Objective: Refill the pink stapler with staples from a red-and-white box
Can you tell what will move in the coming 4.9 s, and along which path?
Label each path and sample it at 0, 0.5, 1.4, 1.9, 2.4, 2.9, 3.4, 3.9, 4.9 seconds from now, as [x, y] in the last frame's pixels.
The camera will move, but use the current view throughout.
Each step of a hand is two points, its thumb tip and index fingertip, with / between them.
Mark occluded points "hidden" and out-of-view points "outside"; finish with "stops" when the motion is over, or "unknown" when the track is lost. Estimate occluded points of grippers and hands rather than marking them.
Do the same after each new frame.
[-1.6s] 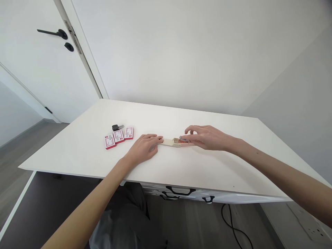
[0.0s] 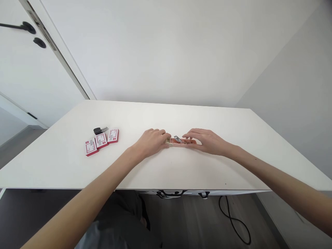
pink stapler: [175, 142] [177, 134] [172, 142] [169, 151] [167, 149] [165, 149] [164, 150] stops
left hand: [169, 144]/[169, 140] [179, 134]/[176, 126] [162, 140]/[163, 136] [161, 151]/[161, 147] [160, 154]/[159, 146] [159, 155]/[160, 144] [158, 156]/[159, 146] stops
right hand: [187, 144]/[183, 140] [179, 138]/[172, 136] [190, 146]/[185, 143] [187, 150]/[186, 152] [179, 147]/[176, 142] [180, 138]/[174, 138] [174, 133]/[170, 135] [171, 130]/[169, 137] [166, 147]/[166, 147]

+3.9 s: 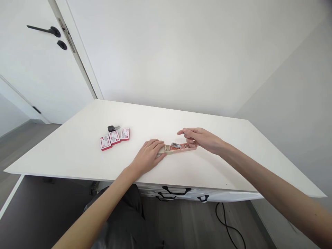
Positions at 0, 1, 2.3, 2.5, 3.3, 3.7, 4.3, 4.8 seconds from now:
pink stapler: [173, 149] [171, 149] [171, 150] [170, 150] [174, 148] [167, 145] [158, 146] [178, 142]
left hand: [166, 154]/[167, 146] [165, 154]/[168, 146] [165, 154]/[167, 147] [166, 154]/[167, 147] [165, 154]/[166, 148] [165, 155]/[163, 144] [160, 155]/[155, 141] [136, 144]/[129, 131]
right hand: [182, 130]/[178, 137] [176, 145]/[175, 145] [177, 145]/[175, 145] [177, 146]/[175, 146] [188, 150]/[186, 145] [166, 144]/[168, 142] [159, 149]/[162, 149] [176, 148]/[178, 140]

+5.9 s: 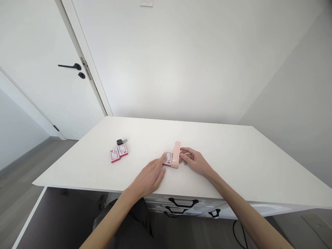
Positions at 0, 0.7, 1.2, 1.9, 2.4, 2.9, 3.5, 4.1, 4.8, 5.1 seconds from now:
red-and-white staple box: [122, 150] [122, 150] [133, 157] [169, 157] [173, 160] stops
red-and-white staple box: [115, 155] [115, 155] [115, 155] [115, 155] [115, 155] [116, 156] [137, 155] [171, 156] stops
black-headed key: [121, 142] [121, 142] [121, 142] [121, 142] [121, 142] [121, 142] [121, 142] [121, 142] [123, 142] [135, 143]
left hand: [165, 171]/[169, 154] [147, 161]/[147, 153] [136, 165]/[137, 156] [170, 166]/[166, 147] [163, 162]/[160, 145] [120, 161]/[111, 148] [138, 162]/[128, 145] [175, 165]/[167, 141] [124, 148]/[122, 140] [127, 151]/[133, 142]
right hand: [181, 154]/[178, 150] [186, 148]/[184, 150] [185, 149]/[183, 152] stops

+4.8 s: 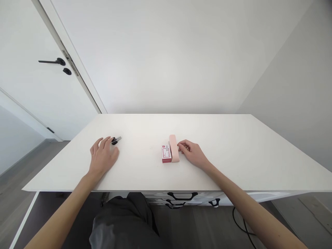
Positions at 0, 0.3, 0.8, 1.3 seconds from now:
black-headed key: [116, 140] [128, 141] [160, 141] [166, 142]
left hand: [116, 147]/[114, 139] [120, 150]/[126, 140] [147, 154]/[160, 139] [152, 154]/[158, 135]

